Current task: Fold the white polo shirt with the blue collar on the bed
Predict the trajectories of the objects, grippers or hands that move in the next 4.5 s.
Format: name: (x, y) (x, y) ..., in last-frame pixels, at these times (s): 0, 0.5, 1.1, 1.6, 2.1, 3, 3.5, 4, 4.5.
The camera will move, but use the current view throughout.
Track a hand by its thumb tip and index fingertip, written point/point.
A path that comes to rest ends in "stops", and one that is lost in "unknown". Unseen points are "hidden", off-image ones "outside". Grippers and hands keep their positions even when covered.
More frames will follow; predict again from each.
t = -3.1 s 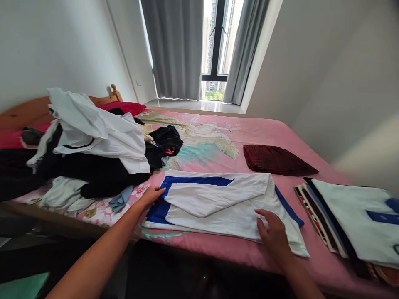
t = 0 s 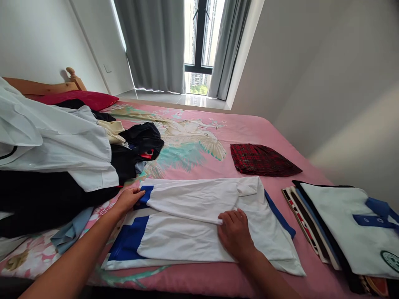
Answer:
white polo shirt with blue collar: (203, 223) (202, 217) (202, 219) (207, 225) (213, 229) (207, 231) (213, 228) (221, 226) (225, 226)
right hand: (222, 225)/(219, 223) (253, 189)/(250, 189) (254, 184)/(254, 183) (211, 203)/(215, 191) (202, 217)/(205, 201) (145, 212)/(146, 201) (144, 214)/(147, 201) (178, 206)/(173, 191) (207, 204)/(208, 189)

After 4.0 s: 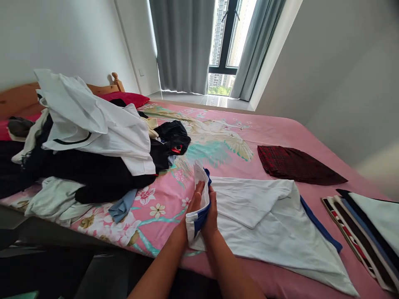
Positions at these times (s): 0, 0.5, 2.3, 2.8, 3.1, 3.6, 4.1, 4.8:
white polo shirt with blue collar: (259, 218) (264, 218) (298, 213) (305, 219) (298, 217) (301, 214) (298, 212) (297, 217)
left hand: (199, 190)/(205, 179) (236, 223)/(230, 200) (324, 229)/(312, 205) (323, 219)/(313, 201) (308, 213)/(304, 198) (355, 286)/(344, 241) (316, 257)/(324, 246) (294, 251)/(294, 227)
right hand: (215, 193)/(207, 180) (244, 194)/(243, 181) unknown

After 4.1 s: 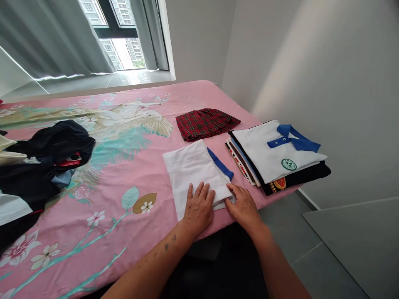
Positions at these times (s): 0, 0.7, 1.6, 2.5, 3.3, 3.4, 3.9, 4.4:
white polo shirt with blue collar: (196, 176) (195, 181) (196, 187) (151, 180) (158, 203) (159, 203) (157, 204) (158, 218)
left hand: (209, 206)/(215, 192) (195, 211)/(194, 191) (181, 216)/(174, 202) (119, 211)/(130, 203) (132, 246)/(138, 229) (138, 244)/(140, 226) (123, 252)/(138, 232) (150, 249)/(159, 228)
right hand: (229, 198)/(226, 186) (191, 173)/(191, 161) (178, 164)/(171, 157) (187, 170)/(180, 170) (203, 212)/(201, 201) (200, 212)/(200, 202) (196, 210)/(201, 215) (195, 182)/(199, 188)

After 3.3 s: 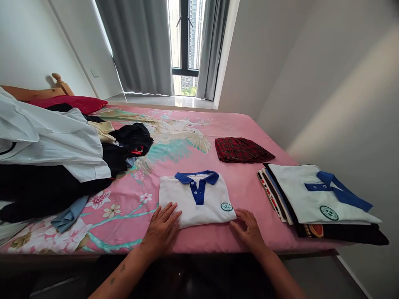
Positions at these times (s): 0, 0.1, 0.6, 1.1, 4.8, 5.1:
white polo shirt with blue collar: (196, 200) (197, 200) (196, 201) (197, 211) (192, 215) (192, 215)
left hand: (174, 225)/(181, 213) (177, 226)/(181, 212) (166, 227)/(179, 216) (188, 233)/(198, 219) (204, 241)/(206, 218) (185, 233)/(190, 216)
right hand: (233, 222)/(232, 213) (231, 221)/(231, 214) (229, 217)/(230, 224) (231, 193)/(232, 200) unknown

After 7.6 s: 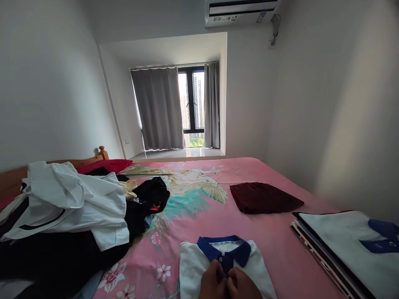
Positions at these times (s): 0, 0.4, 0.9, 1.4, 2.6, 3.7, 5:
white polo shirt with blue collar: (224, 272) (226, 279) (225, 280) (226, 283) (229, 291) stops
left hand: (223, 282)/(222, 278) (223, 279)/(222, 282) (230, 279)/(220, 276) (223, 282)/(219, 274) (222, 282)/(222, 273) (224, 286)/(223, 280) (222, 263)/(224, 255)
right hand: (232, 278)/(229, 282) (232, 279)/(229, 283) (230, 285)/(229, 286) (233, 284)/(230, 287) (236, 290)/(231, 286) (232, 280)/(238, 285) (233, 268)/(230, 264)

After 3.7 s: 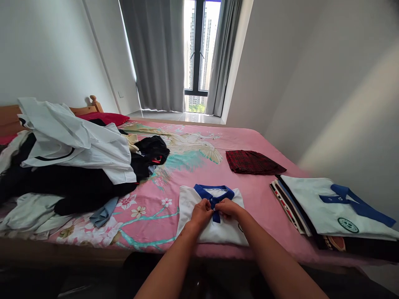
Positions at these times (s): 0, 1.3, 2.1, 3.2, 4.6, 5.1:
left hand: (210, 211)/(210, 208) (210, 199)/(213, 195) (210, 200)/(210, 201) (209, 202)/(210, 200) stops
right hand: (217, 209)/(220, 211) (218, 202)/(216, 200) (218, 203)/(214, 199) (215, 203)/(215, 202) stops

